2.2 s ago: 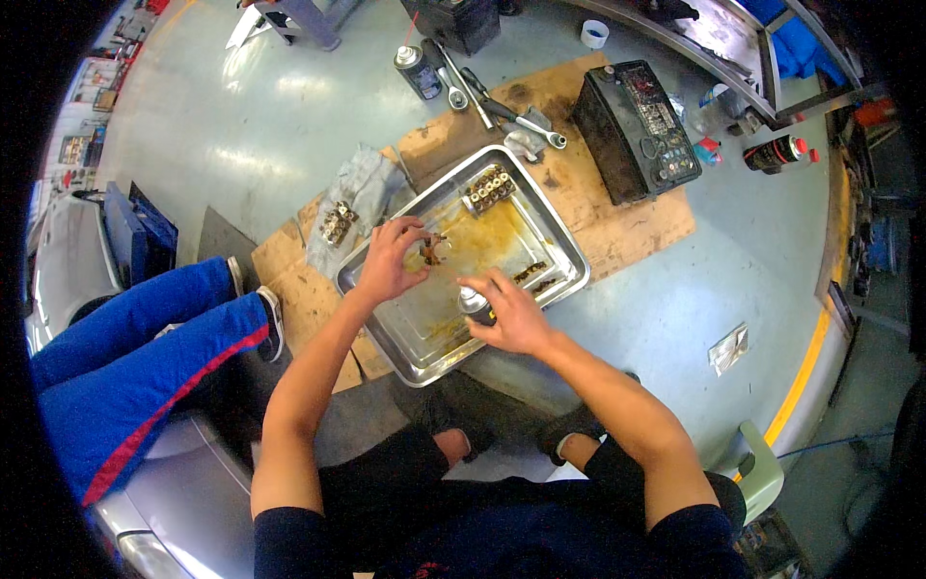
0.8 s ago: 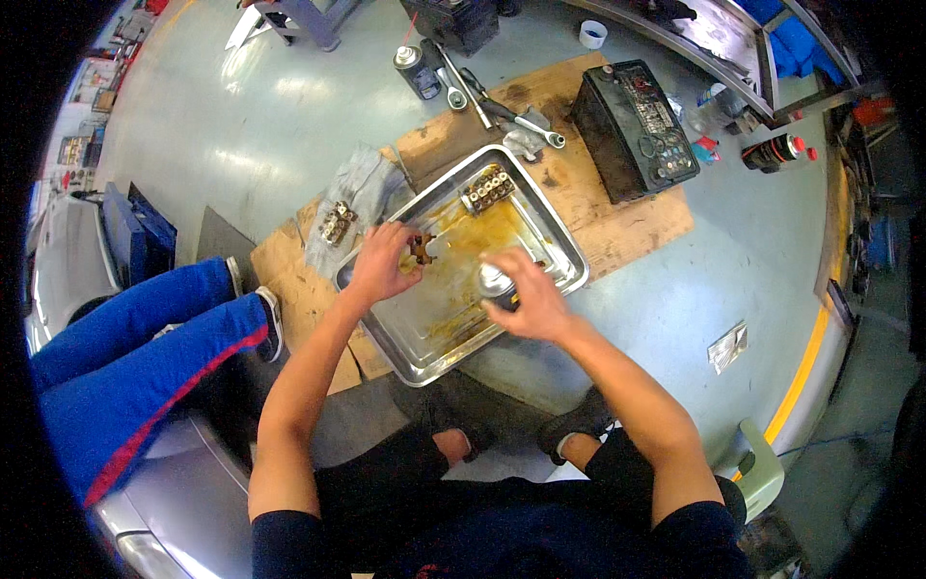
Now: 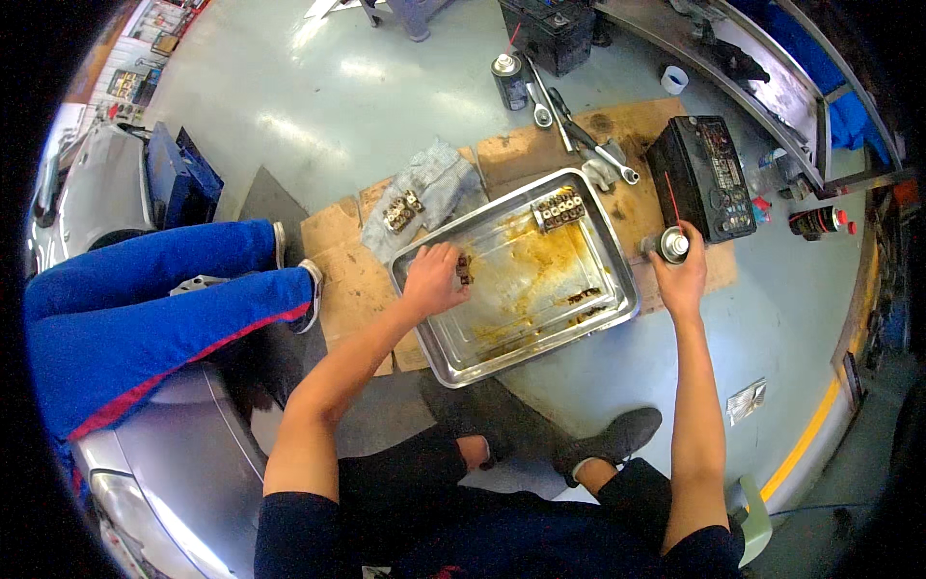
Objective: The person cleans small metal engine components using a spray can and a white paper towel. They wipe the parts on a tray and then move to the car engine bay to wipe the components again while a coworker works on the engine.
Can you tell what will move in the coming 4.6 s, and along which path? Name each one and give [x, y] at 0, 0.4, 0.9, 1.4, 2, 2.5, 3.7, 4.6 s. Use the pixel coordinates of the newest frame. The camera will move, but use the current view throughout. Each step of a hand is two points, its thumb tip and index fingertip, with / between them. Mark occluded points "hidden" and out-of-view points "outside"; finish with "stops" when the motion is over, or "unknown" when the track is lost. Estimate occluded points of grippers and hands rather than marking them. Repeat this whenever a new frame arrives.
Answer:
small metal camshaft caps with bolts: [463, 269] [425, 225] [420, 204] [396, 221] hidden hidden hidden hidden
stack of metal camshaft caps: [402, 210] [402, 210] [406, 209] [409, 209] [414, 209] [409, 211] [408, 200] [642, 305]
grey rag: [430, 194] [430, 194] [430, 194] [430, 194] [430, 194] [430, 194] [410, 210] [426, 189]
left hand: [461, 287]/[455, 259] [435, 242]/[424, 221] [426, 213]/[409, 191] [403, 237]/[387, 207] [412, 232]/[400, 211] [411, 233]/[400, 206] [401, 249]/[393, 224] [395, 235]/[385, 213]
right hand: [654, 253]/[681, 223] [656, 256]/[681, 226] [639, 268]/[663, 240] [437, 215]/[436, 191] [444, 208]/[425, 189] [438, 218]/[418, 192] [423, 215]/[410, 188] [637, 331]/[635, 284]

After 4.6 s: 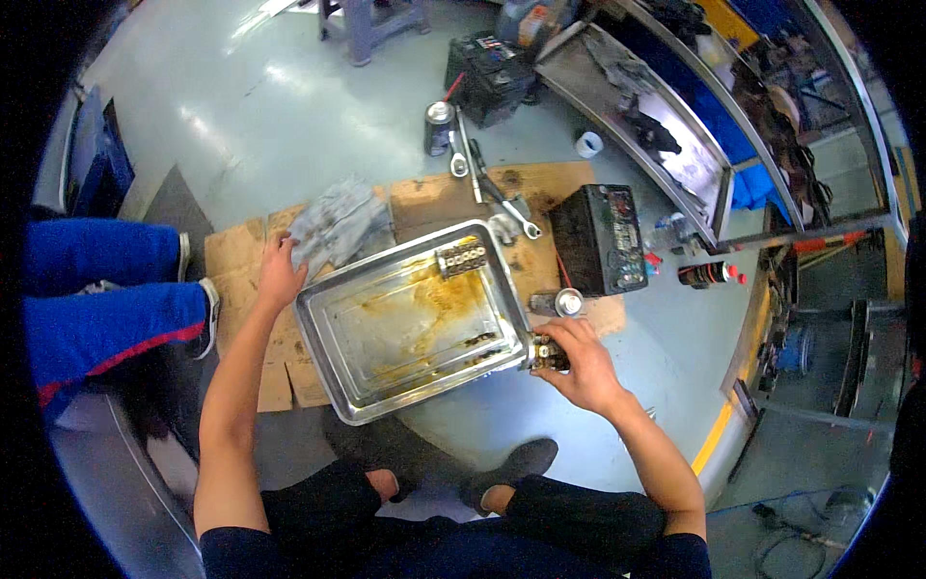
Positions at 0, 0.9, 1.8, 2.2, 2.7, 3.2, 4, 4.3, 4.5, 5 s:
stack of metal camshaft caps: [546, 352] [588, 345] [578, 343] [586, 351] [631, 375] hidden hidden hidden hidden hidden
grey rag: [340, 224] [333, 227] [340, 230] [340, 224] [325, 237] [325, 237] hidden hidden hidden hidden
left hand: [302, 266]/[296, 243] [298, 278]/[288, 264] [295, 272]/[286, 271] [278, 243]/[272, 253] [277, 307]/[272, 312] outside outside outside unknown
right hand: [540, 374]/[539, 333] [575, 363]/[583, 321] [570, 366]/[577, 325] [577, 372]/[585, 330] [625, 398]/[630, 351] unknown

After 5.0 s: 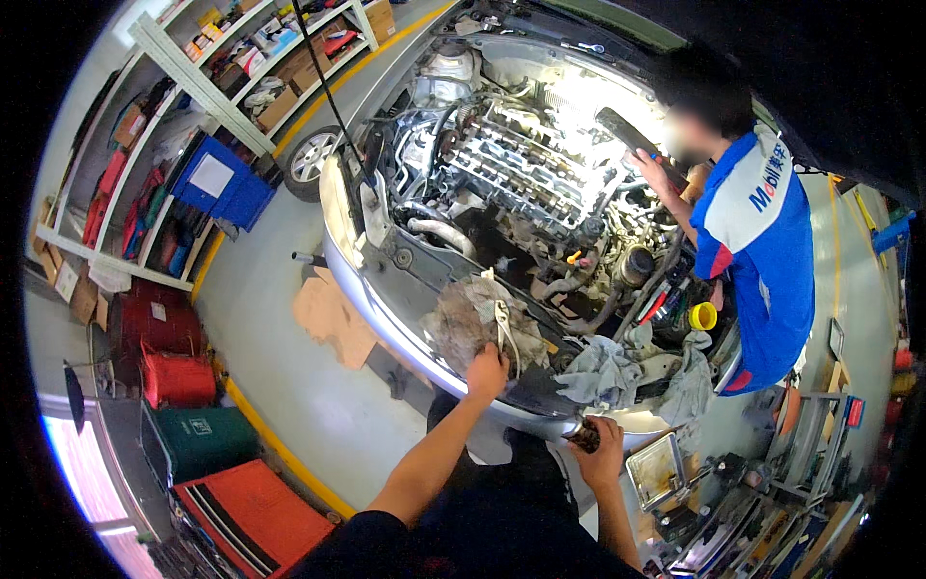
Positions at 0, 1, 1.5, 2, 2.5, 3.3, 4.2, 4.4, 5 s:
small metal camshaft caps with bolts: hidden hidden hidden hidden [520, 337] [538, 358] [491, 370] [474, 367] [456, 359]
stack of metal camshaft caps: [584, 436] [494, 304] [502, 306] stops
metal pliers: [503, 333] [395, 261] stops
left hand: [503, 355]/[492, 354] [401, 291]/[394, 295] [395, 294]/[389, 285] [396, 313]/[391, 302] [415, 342]/[411, 330] [446, 368]/[438, 370] [456, 357]/[450, 361] [459, 359]/[453, 359] [442, 347]/[440, 342]
right hand: [571, 447]/[588, 422] [492, 331]/[506, 304] [506, 342]/[530, 309] [511, 350]/[528, 323] [511, 352]/[527, 327] [521, 363]/[544, 341] [477, 381]/[492, 358] [462, 378]/[479, 354] [447, 372]/[465, 349]

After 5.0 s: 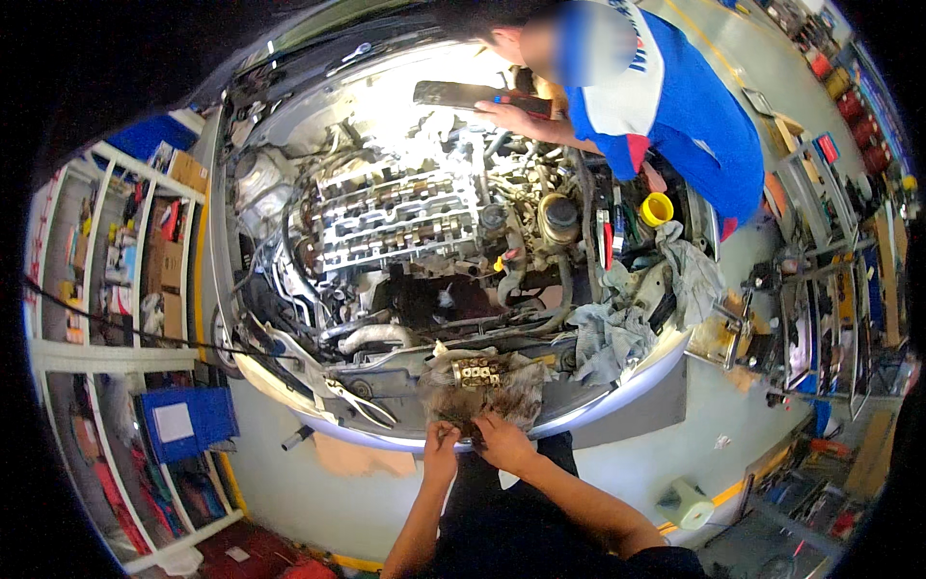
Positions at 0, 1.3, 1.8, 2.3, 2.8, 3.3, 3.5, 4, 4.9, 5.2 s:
small metal camshaft caps with bolts: [476, 431] hidden [457, 443] [469, 442] [508, 437] [553, 418] [548, 408] [542, 413] [549, 413] [552, 407]
left hand: [456, 431]/[451, 428] [437, 449]/[426, 446] [445, 455]/[433, 451] [454, 453]/[441, 453] [456, 461]/[449, 461] [456, 468]/[451, 467] [451, 473]/[447, 471] [435, 470]/[433, 467] [432, 469]/[429, 467] [433, 462]/[431, 458]
right hand: [478, 447]/[475, 418] [456, 461]/[446, 434] [458, 459]/[450, 433] [465, 459]/[459, 433] [499, 454]/[500, 425] [539, 438]/[550, 403] [533, 426]/[543, 389] [527, 428]/[544, 394] [532, 425]/[552, 391] [535, 420]/[556, 388]

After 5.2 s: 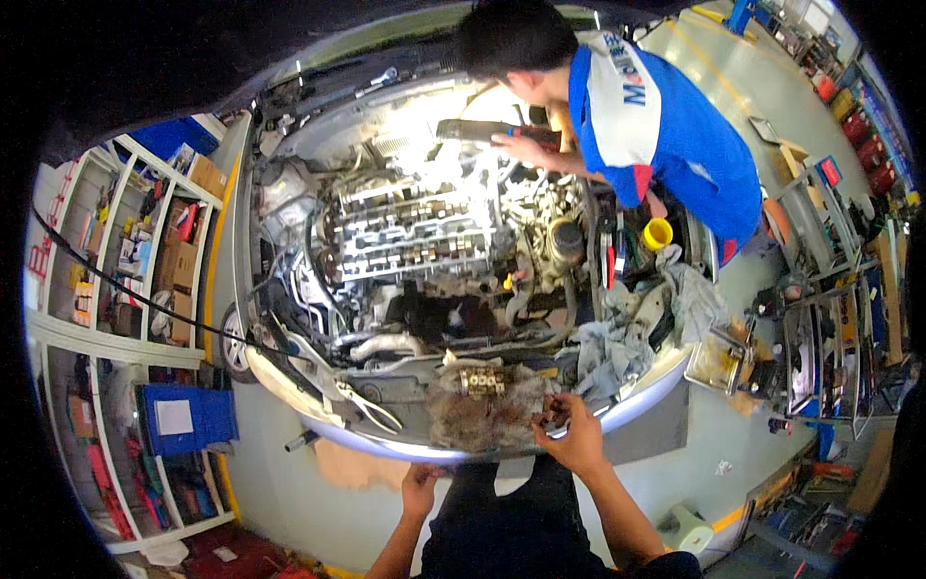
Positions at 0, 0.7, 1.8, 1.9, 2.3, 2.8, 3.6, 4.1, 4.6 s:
small metal camshaft caps with bolts: [554, 415] [577, 358] [583, 363] stops
left hand: [436, 470]/[433, 466] [403, 440]/[401, 438] [529, 201]/[518, 188] [533, 197]/[519, 183] [540, 180]/[530, 178] [493, 183]/[488, 182] [492, 194]/[485, 184] [486, 193]/[483, 180] [496, 183]/[488, 175]
right hand: [537, 428]/[558, 398] [564, 365]/[585, 341] [567, 364]/[590, 343] [568, 362]/[592, 341] [574, 365]/[600, 343] [575, 367]/[604, 345] [572, 367]/[598, 344] stops

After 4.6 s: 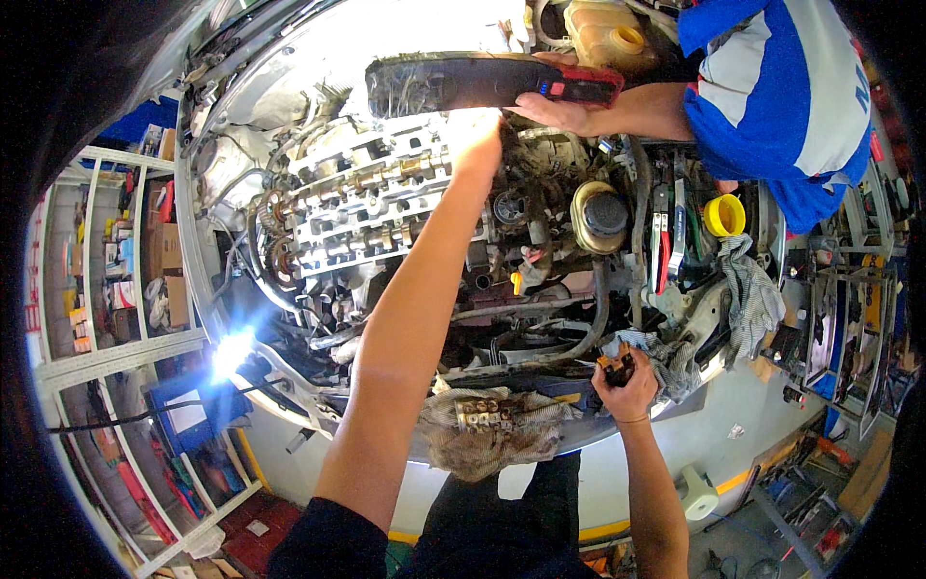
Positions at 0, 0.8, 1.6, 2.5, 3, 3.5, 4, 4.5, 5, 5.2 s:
small metal camshaft caps with bolts: [616, 368] [609, 361] [636, 433] outside outside outside outside outside outside outside
left hand: [496, 119]/[484, 108] [426, 355]/[416, 323] [494, 519]/[495, 501] [622, 538]/[634, 526] outside outside outside outside outside outside
right hand: [596, 367]/[630, 345] [589, 365]/[621, 341] [611, 441]/[647, 410] outside outside outside outside outside outside outside

